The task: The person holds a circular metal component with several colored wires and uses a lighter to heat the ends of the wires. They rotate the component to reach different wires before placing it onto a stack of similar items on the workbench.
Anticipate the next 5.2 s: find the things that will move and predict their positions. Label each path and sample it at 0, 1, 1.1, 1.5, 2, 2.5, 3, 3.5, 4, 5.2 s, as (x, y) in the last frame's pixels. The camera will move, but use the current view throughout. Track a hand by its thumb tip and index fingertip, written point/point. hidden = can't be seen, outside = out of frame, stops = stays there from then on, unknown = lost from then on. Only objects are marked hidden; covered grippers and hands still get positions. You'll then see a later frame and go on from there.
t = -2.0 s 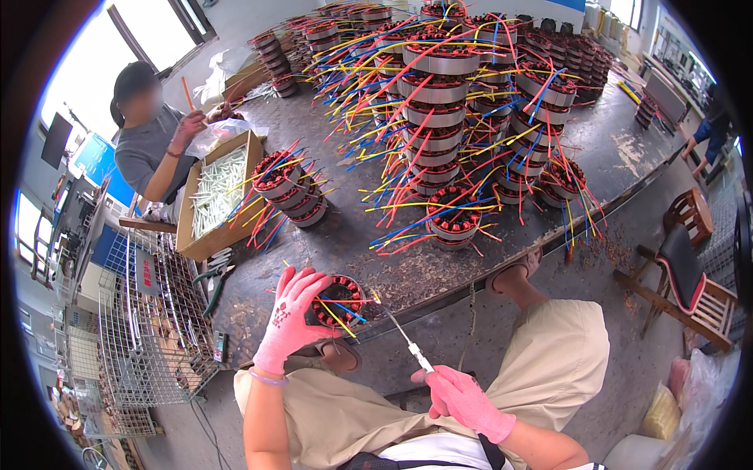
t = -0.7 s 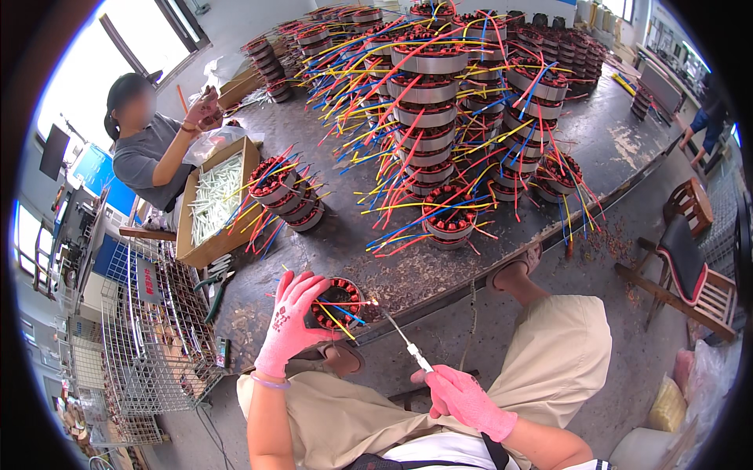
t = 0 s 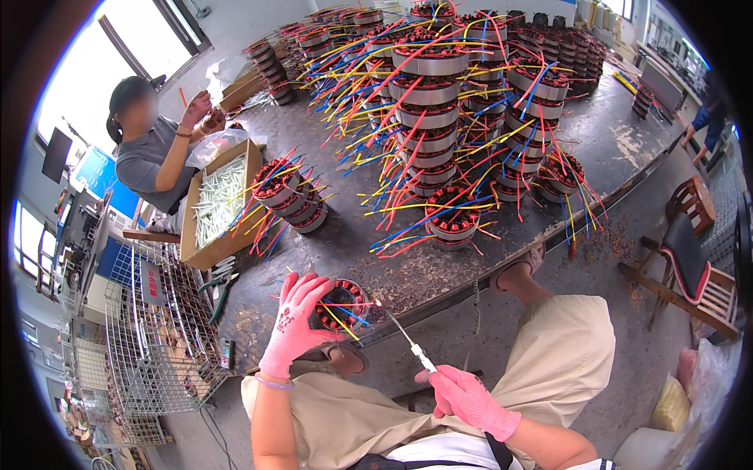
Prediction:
slim metal gas torch: (421, 356) (554, 320) (562, 316) (570, 310) (568, 312) (560, 318) (556, 327) (449, 357) (439, 359) (423, 369)
round metal stator with colored wires: (340, 305) (239, 182) (246, 167) (267, 171) stops
round metal stator with colored wires: (453, 213) (453, 213) (453, 213) (453, 213) (453, 213) (440, 222) (432, 224) (330, 299) (338, 302) (337, 297)
left hand: (340, 339)/(331, 284) (259, 204)/(225, 172) (266, 185)/(235, 161) (280, 184)/(255, 164) (273, 183)/(248, 165) (463, 246)/(437, 190) (451, 257)/(420, 192) (345, 326)/(310, 279) (366, 325)/(323, 273) (341, 329)/(317, 274)
right hand: (435, 378)/(418, 383) (565, 348)/(554, 371) (572, 350)/(564, 372) (580, 340)/(569, 364) (576, 344)/(557, 362) (564, 348)/(545, 356) (564, 351)/(551, 380) (465, 380)/(445, 380) (452, 378)/(439, 382) (437, 389)/(423, 394)

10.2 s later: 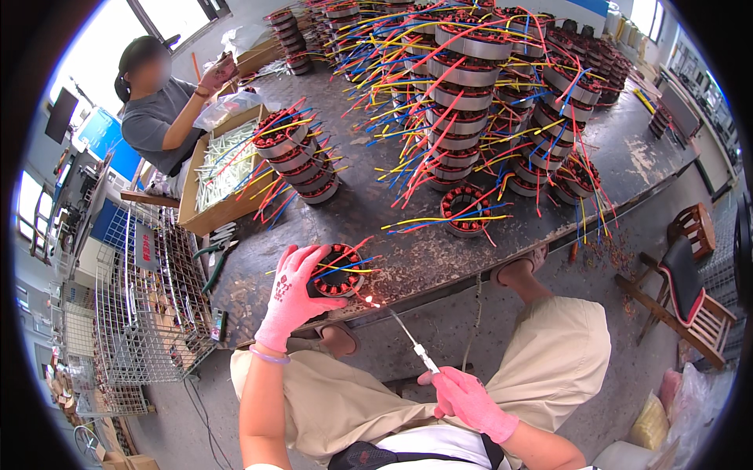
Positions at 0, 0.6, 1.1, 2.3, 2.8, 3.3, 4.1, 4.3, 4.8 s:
left hand: (337, 305)/(326, 247) (343, 313)/(339, 255) (344, 314)/(339, 255) (347, 311)/(342, 254) (353, 311)/(342, 253) (348, 311)/(341, 254) stops

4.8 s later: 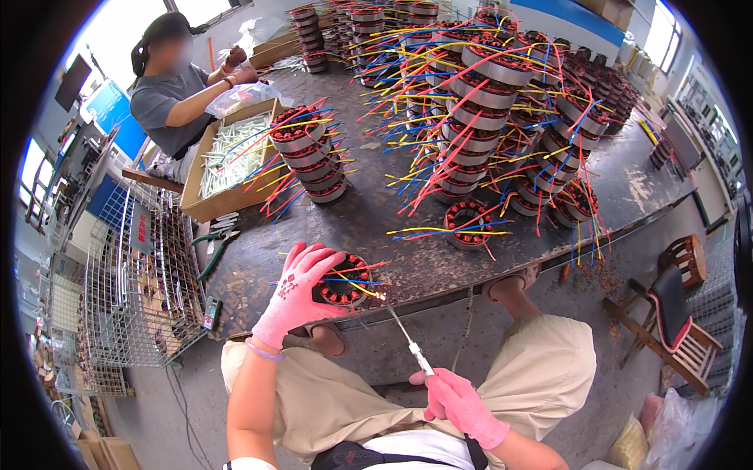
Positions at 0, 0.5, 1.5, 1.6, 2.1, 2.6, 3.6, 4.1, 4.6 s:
right hand: (430, 380)/(411, 381) (429, 380)/(411, 380) (428, 379)/(409, 381) (428, 380)/(409, 381) (431, 377)/(412, 379) (432, 379)/(414, 381) (447, 370)/(430, 378) (435, 379)/(417, 380) (430, 380)/(412, 380)

